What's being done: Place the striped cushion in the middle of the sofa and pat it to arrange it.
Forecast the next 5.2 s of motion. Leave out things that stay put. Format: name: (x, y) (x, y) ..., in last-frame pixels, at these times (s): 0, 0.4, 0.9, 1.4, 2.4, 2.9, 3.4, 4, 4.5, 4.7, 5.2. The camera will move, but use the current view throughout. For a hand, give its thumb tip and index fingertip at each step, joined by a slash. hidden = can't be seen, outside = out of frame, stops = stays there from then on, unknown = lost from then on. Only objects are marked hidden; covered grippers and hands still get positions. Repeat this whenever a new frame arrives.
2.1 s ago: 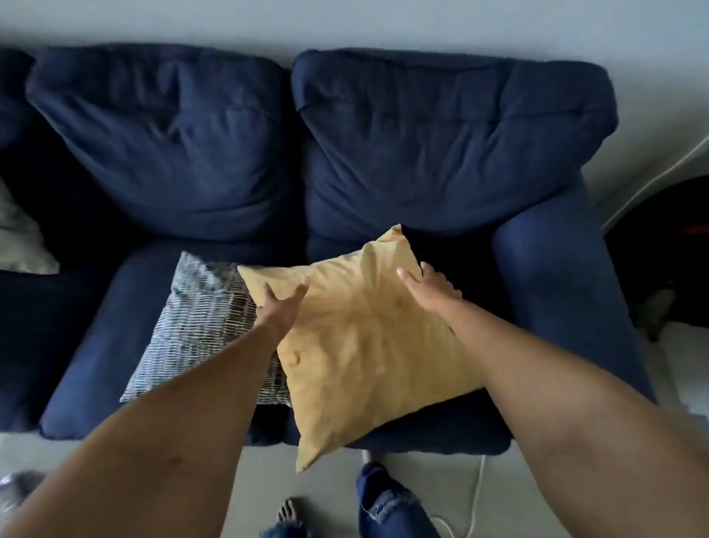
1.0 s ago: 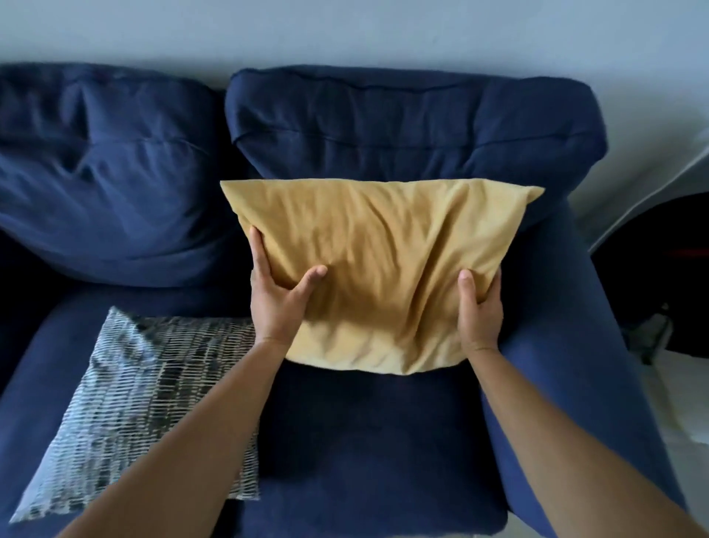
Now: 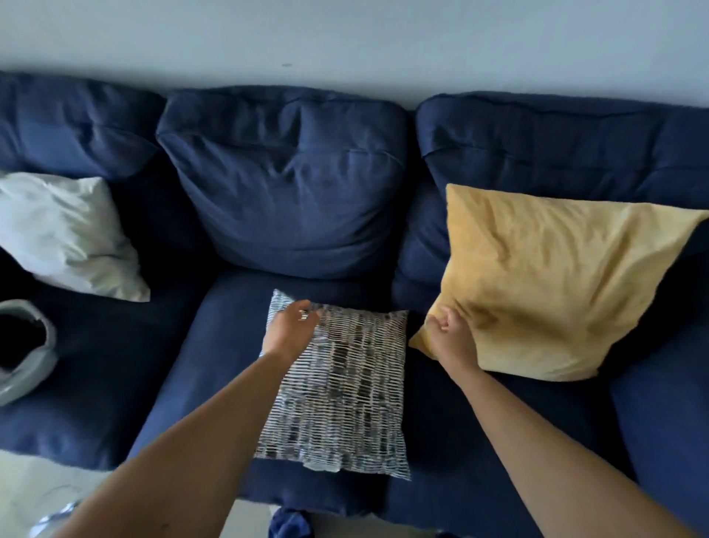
black and white striped cushion: (338, 386) (315, 380) (304, 342) (271, 240) (266, 232) (273, 234) (280, 236) (272, 236) (272, 234) (278, 238) (281, 241)
left hand: (319, 310)/(310, 301) (288, 329)/(256, 312) (282, 300)/(255, 275) (228, 219)/(203, 210) (192, 182)/(195, 182) (239, 213)/(230, 189) (233, 228)/(219, 205) (246, 214)/(237, 188) (251, 203)/(246, 176) (247, 206)/(244, 179) (257, 234)/(239, 197)
right hand: (428, 316)/(435, 308) (379, 343)/(407, 353) (352, 299)/(381, 296) (328, 236)/(367, 231) (347, 196)/(358, 200) (304, 212)/(312, 185) (329, 234)/(337, 207) (298, 218)/(309, 190) (287, 201)/(295, 173) (300, 213)/(309, 188) (292, 233)/(308, 201)

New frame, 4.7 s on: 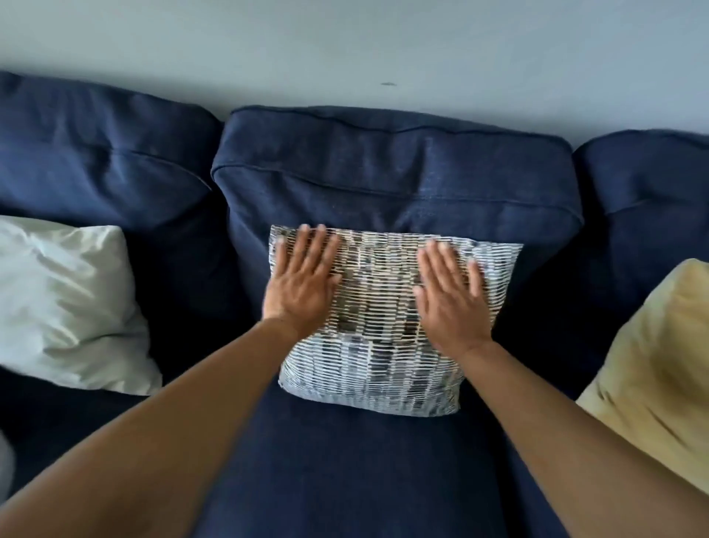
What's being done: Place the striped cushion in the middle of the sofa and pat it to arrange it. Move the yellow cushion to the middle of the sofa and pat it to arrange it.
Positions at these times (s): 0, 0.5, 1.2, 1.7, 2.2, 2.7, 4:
yellow cushion: (662, 372) (662, 372) (662, 372) (662, 372) (601, 360) (555, 370) (563, 363)
left hand: (337, 273)/(331, 235) (350, 313)/(325, 261) (322, 343)/(304, 267) (468, 356)/(459, 314) outside/(652, 297) (707, 282)/(665, 285) outside/(706, 234)
right hand: (417, 285)/(426, 249) (404, 314)/(428, 268) (434, 345)/(474, 279) (617, 373)/(627, 343) outside outside outside

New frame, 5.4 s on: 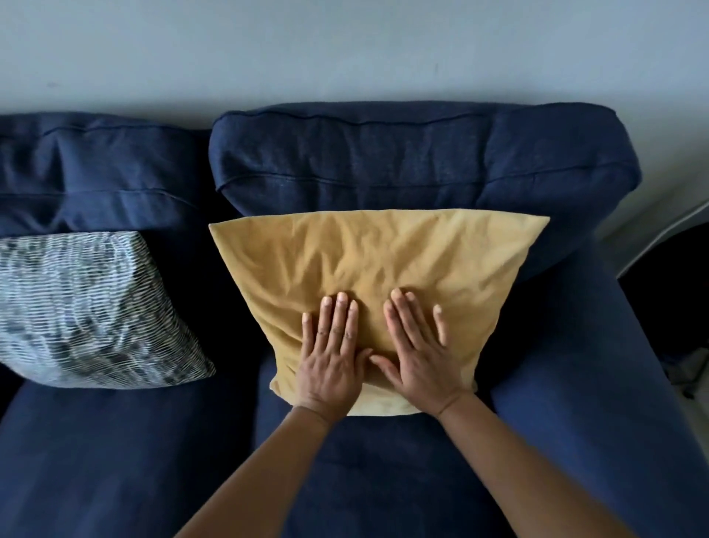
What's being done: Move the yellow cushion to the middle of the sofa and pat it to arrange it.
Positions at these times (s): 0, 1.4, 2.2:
left hand: (369, 344)/(350, 301) (292, 206)/(285, 220) (348, 271)/(327, 230)
right hand: (373, 349)/(394, 298) (448, 216)/(457, 224) (429, 266)/(453, 224)

